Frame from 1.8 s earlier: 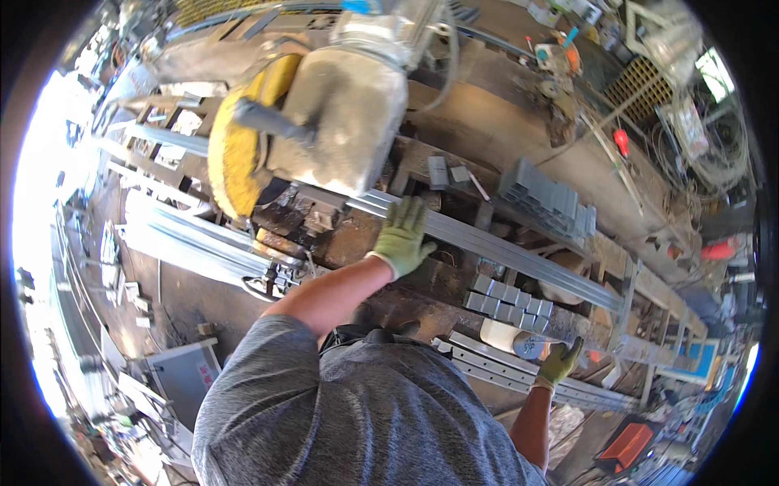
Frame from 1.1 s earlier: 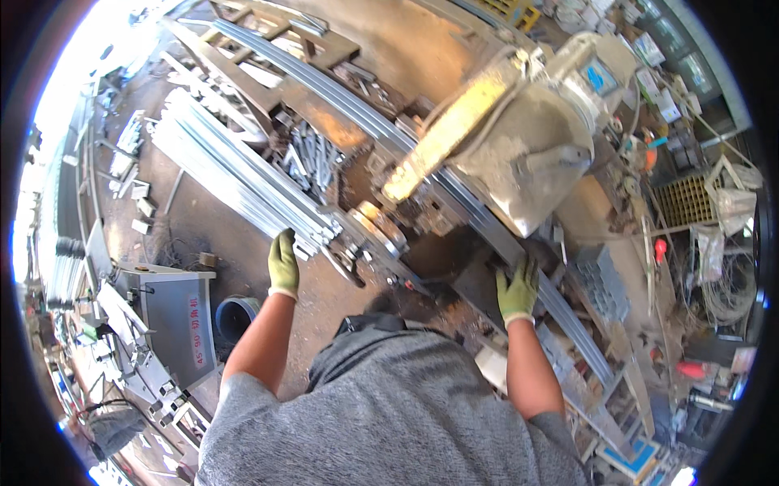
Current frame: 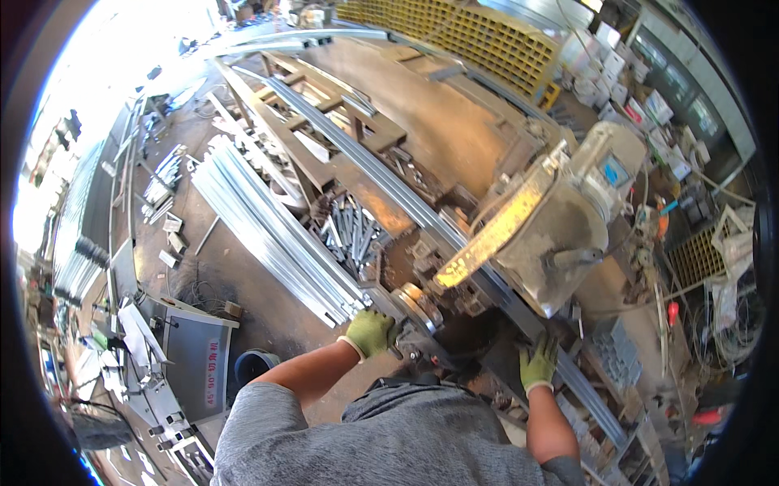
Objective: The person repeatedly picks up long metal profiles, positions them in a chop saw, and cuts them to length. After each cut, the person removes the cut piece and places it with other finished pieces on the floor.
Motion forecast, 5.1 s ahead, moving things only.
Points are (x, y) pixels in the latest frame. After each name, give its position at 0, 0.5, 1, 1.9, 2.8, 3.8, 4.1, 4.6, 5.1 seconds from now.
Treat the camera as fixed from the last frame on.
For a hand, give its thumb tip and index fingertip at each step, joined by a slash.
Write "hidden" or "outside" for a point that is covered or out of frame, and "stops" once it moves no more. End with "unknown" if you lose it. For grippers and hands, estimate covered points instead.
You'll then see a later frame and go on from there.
left hand: (397, 328)/(385, 330) (398, 325)/(388, 327) (390, 318)/(385, 321) (385, 309)/(381, 304) stops
right hand: (522, 352)/(547, 332) (523, 352)/(545, 333) (496, 385)/(515, 364) stops

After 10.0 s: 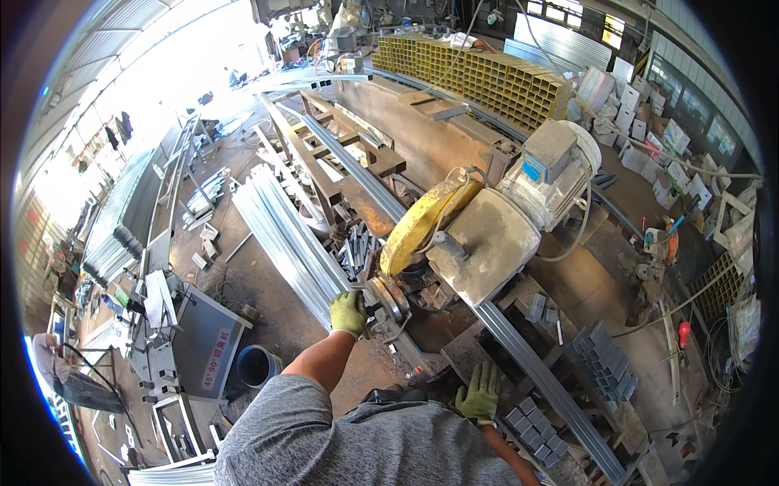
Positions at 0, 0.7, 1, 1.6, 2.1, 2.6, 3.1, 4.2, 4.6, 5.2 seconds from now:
bundle of cut metal profiles: (531, 361) (531, 361) (531, 361) (531, 361) (531, 361) (531, 361) (531, 361) (582, 380) (601, 415) (607, 421)
left hand: (361, 296)/(359, 294) (362, 296)/(359, 296) (362, 296)/(359, 294) (362, 295)/(360, 294) (363, 295)/(361, 293) (362, 296)/(360, 294) (362, 296)/(360, 291) (440, 332)/(453, 324) (488, 348)/(516, 323) (490, 344)/(507, 327)
right hand: (461, 389)/(479, 366) (460, 390)/(479, 365) (462, 389)/(479, 365) (463, 389)/(480, 365) (465, 389)/(481, 366) (462, 390)/(479, 366) (461, 390)/(479, 367) (522, 386)/(535, 376) (565, 429)/(586, 417) (578, 440)/(588, 425)

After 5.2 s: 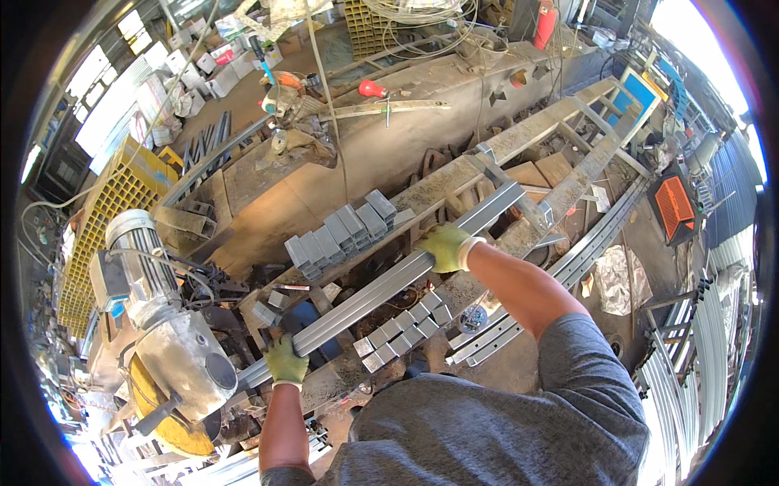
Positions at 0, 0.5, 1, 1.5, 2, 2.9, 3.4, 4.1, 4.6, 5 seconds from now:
bundle of cut metal profiles: (383, 288) (539, 242) outside outside hidden outside outside outside hidden hidden
left hand: (308, 353)/(291, 333) (375, 297)/(362, 277) (419, 413)/(449, 387) (427, 443)/(455, 433) outside (396, 451)/(394, 437) (429, 445)/(428, 430) (415, 450)/(410, 440) (329, 477)/(327, 465) (241, 479)/(234, 477)
right hand: (435, 263)/(420, 247) (524, 241)/(537, 206) (545, 460)/(553, 436) outside outside outside outside outside outside outside/(613, 483)

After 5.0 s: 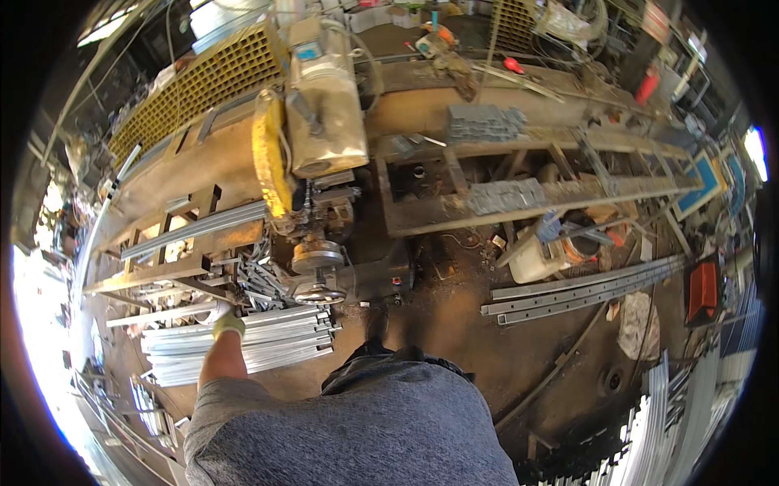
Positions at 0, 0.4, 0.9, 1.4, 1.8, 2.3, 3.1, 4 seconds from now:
bundle of long metal profiles: (201, 226) (205, 227) (233, 221) (238, 222) (358, 177) (356, 189) (455, 171) (504, 173)
left hand: (243, 316)/(234, 314) (227, 237)/(223, 216) (259, 229)/(259, 203) (244, 233)/(239, 213) (315, 250)/(314, 237) (390, 202)/(389, 178) (464, 191)/(472, 162) (504, 187)/(506, 163)
right hand: (604, 454)/(615, 458) (619, 417)/(629, 420) (559, 332)/(571, 322) (516, 255)/(521, 244) (562, 212)/(567, 208) (560, 209)/(563, 201) (564, 204)/(567, 194) (578, 186)/(580, 180)

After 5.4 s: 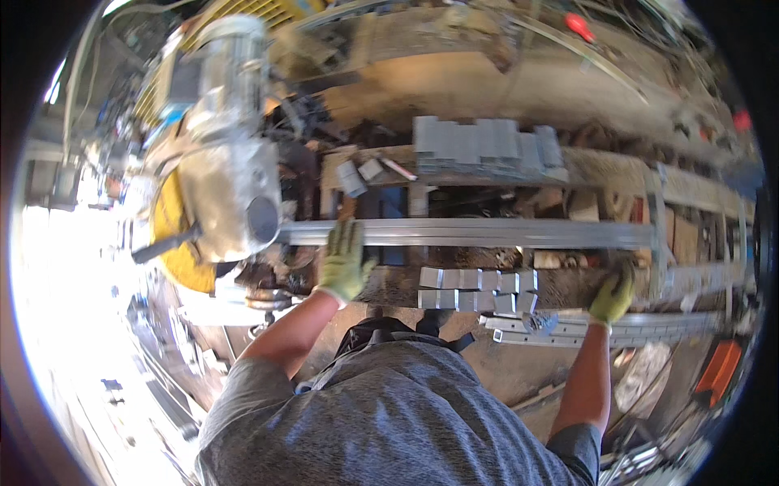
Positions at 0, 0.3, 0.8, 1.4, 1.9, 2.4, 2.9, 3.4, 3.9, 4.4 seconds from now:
bundle of long metal profiles: (420, 232) (389, 230) (372, 232) (375, 220) (375, 219) (361, 217) (362, 210) (364, 216) (363, 217) (365, 210)
saw vise handwheel: (278, 329) (278, 329) (278, 329) (281, 330) (264, 332) stops
left hand: (373, 257)/(357, 221) (384, 254)/(367, 219) (258, 336)/(246, 323) (268, 317)/(280, 312) (265, 313)/(271, 315) (276, 317)/(278, 318) (273, 314)/(276, 314) (268, 312)/(271, 314) (270, 312)/(271, 313) (274, 311)/(273, 308)
right hand: (618, 274)/(626, 260) (626, 259)/(633, 253) (391, 247)/(394, 213) (374, 245)/(375, 206) (377, 246)/(374, 205) (377, 245)/(380, 202) (379, 238)/(381, 197) (374, 237)/(377, 201) (376, 233)/(376, 200) (383, 230)/(379, 198)

